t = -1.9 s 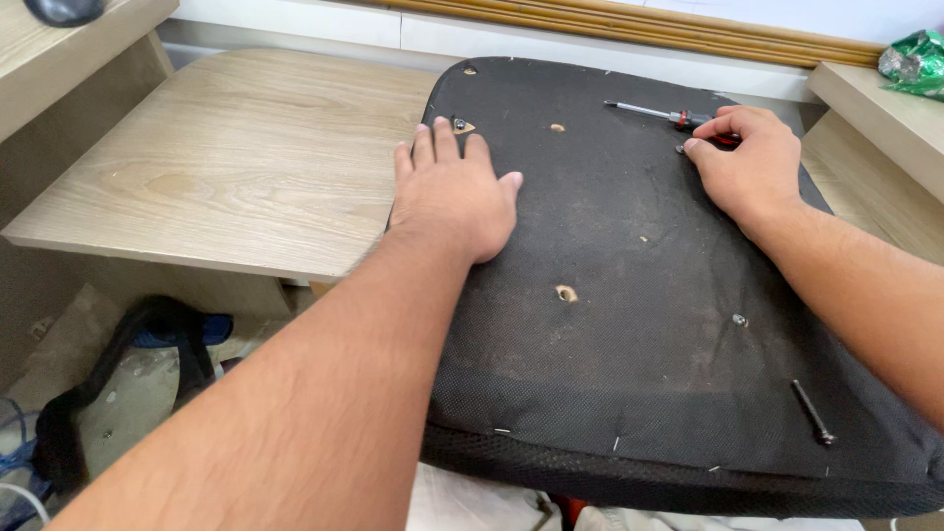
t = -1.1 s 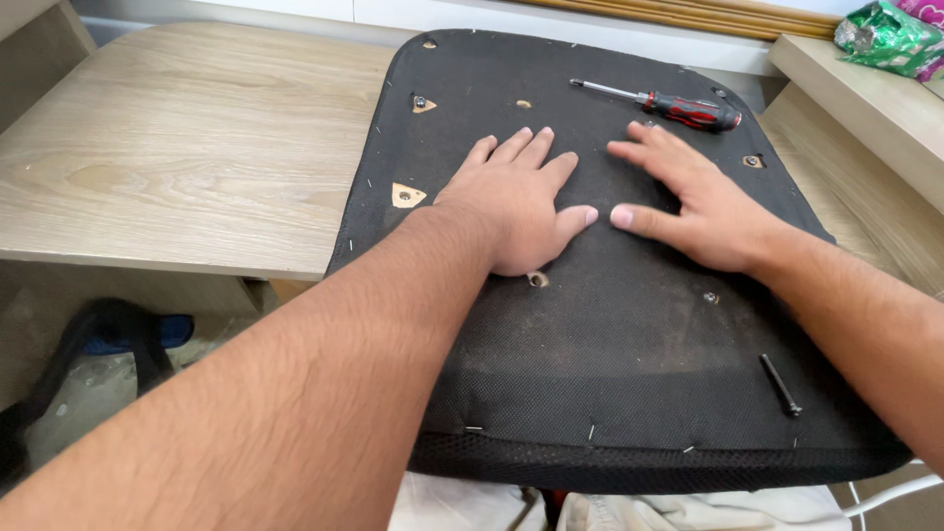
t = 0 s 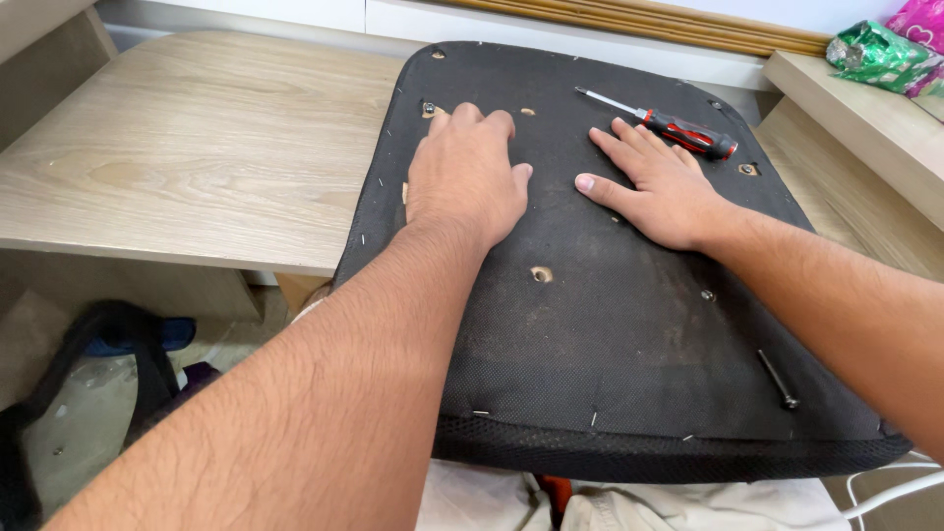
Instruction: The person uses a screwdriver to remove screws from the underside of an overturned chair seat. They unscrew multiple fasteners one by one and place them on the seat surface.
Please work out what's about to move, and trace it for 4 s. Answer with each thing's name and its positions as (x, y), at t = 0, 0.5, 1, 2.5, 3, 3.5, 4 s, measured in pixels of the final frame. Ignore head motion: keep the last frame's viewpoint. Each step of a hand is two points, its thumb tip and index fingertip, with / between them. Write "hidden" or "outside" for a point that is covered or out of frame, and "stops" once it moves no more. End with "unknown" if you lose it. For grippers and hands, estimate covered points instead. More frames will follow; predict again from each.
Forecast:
red and black screwdriver: (664, 125) (664, 125) (664, 125) (664, 125) (661, 116) (622, 99) (632, 90)
left hand: (523, 171)/(500, 131) (491, 165)/(491, 134) (514, 138)/(514, 123) (565, 160)/(526, 85) (569, 162)/(528, 81) (577, 178)/(533, 103) (579, 177)/(526, 80)
right hand: (585, 186)/(597, 132) (582, 187)/(593, 141) (549, 177)/(539, 136) (553, 110)/(544, 92) (681, 149)/(696, 119) (669, 111)/(673, 100) (692, 100)/(702, 87)

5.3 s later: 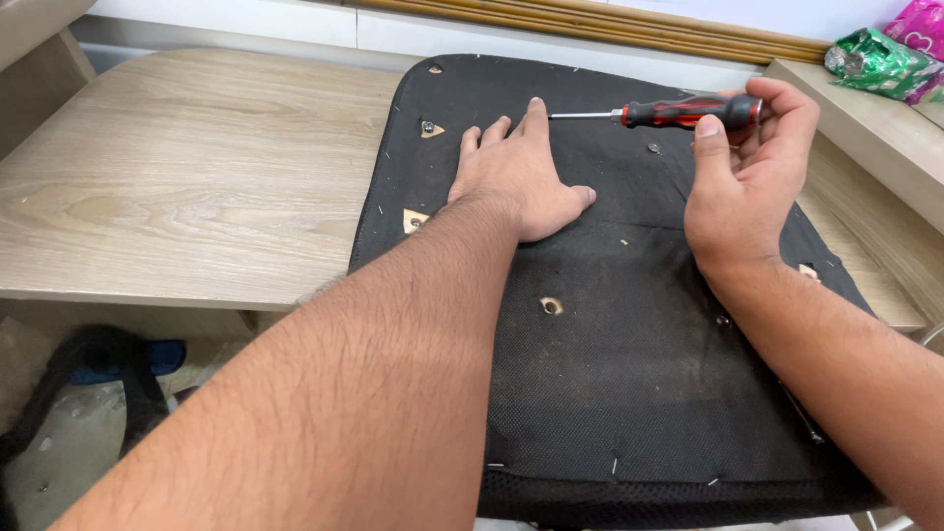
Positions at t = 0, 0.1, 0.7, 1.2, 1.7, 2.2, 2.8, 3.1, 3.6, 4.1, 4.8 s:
red and black screwdriver: (651, 114) (650, 112) (638, 144) (648, 162) (642, 160) (633, 160) (630, 158) (630, 158) (636, 162) (642, 160) (627, 152)
left hand: (582, 197)/(531, 105) (583, 196)/(532, 104) (579, 199)/(522, 109) (580, 199)/(528, 120) (580, 198)/(529, 123) (576, 197)/(525, 125) (577, 193)/(528, 126) (577, 194)/(527, 125) (583, 192)/(542, 136) (576, 187)/(539, 133) (572, 177)/(533, 98)
right hand: (709, 122)/(748, 92) (710, 123)/(750, 90) (692, 156)/(698, 144) (686, 191)/(690, 169) (678, 187)/(683, 167) (679, 176)/(682, 164) (675, 170)/(676, 163) (674, 170)/(675, 164) (659, 192)/(680, 163) (659, 197)/(683, 161) (657, 179)/(674, 155)

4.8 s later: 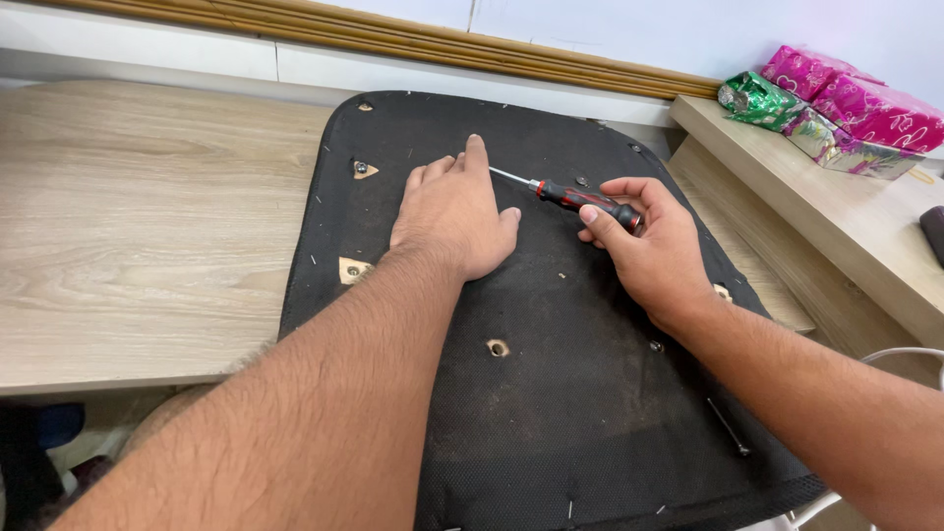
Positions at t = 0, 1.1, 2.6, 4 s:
red and black screwdriver: (558, 193) (573, 100) (556, 95) (570, 88)
right hand: (588, 216)/(602, 192) (618, 72)/(633, 29) (579, 59)/(604, 62) (540, 90)/(535, 90)

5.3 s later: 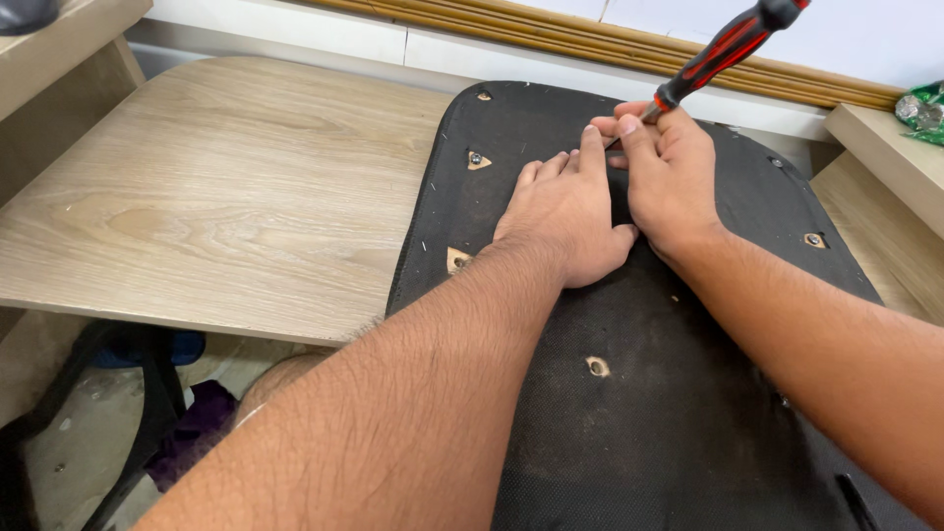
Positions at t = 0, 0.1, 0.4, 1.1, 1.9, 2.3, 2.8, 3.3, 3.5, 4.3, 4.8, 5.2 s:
red and black screwdriver: (686, 81) (679, 80) (679, 87) (692, 83) (710, 106) (762, 137) (895, 164) outside outside (933, 170) (934, 167) (920, 157)
left hand: (627, 233)/(590, 127) (630, 232)/(589, 127) (621, 231)/(589, 137) (628, 231)/(590, 147) (627, 233)/(594, 145) (630, 232)/(597, 167) (627, 227)/(589, 163) (627, 228)/(588, 171) stops
right hand: (623, 115)/(616, 120) (617, 120)/(614, 124) (611, 123)/(608, 116) (609, 123)/(608, 142) (631, 127)/(615, 137) (713, 155)/(697, 164) (822, 175)/(814, 180) (886, 189)/(889, 180) (896, 205)/(897, 203) (845, 199)/(855, 196) (858, 201)/(852, 197) (859, 204)/(871, 191)

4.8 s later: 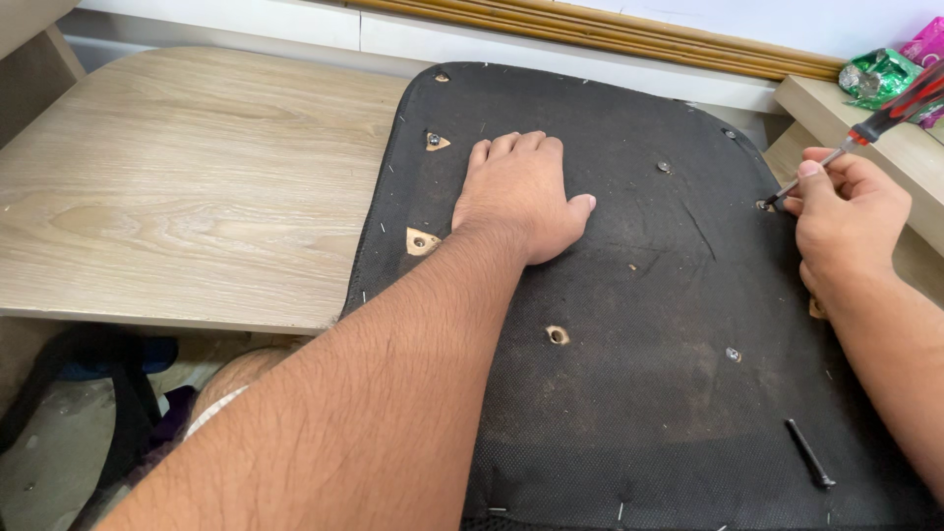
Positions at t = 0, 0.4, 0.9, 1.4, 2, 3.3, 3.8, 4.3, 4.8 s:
red and black screwdriver: (873, 127) (860, 118) (848, 117) (868, 128) (872, 126) (871, 129) (878, 130) (879, 135) (869, 130)

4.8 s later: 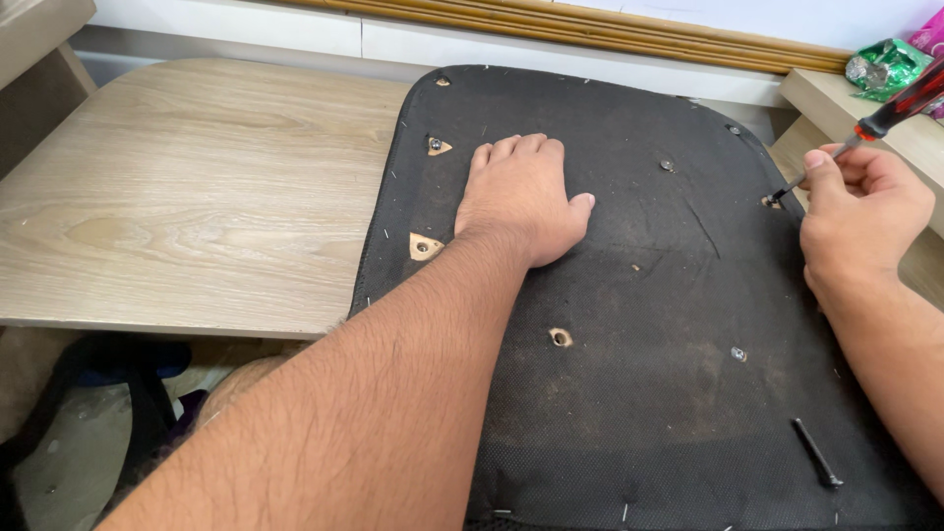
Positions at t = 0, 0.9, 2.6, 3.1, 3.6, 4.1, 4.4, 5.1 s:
red and black screwdriver: (879, 122) (879, 125) (871, 117) (865, 108) (880, 123) (874, 110) (884, 120) (885, 114)
right hand: (820, 158)/(824, 161) (817, 152)/(823, 154) (800, 153)/(809, 149) (806, 156)/(807, 155) (815, 159)/(824, 160) (820, 154)/(818, 146) (825, 153)/(819, 152) (820, 155)/(827, 149)

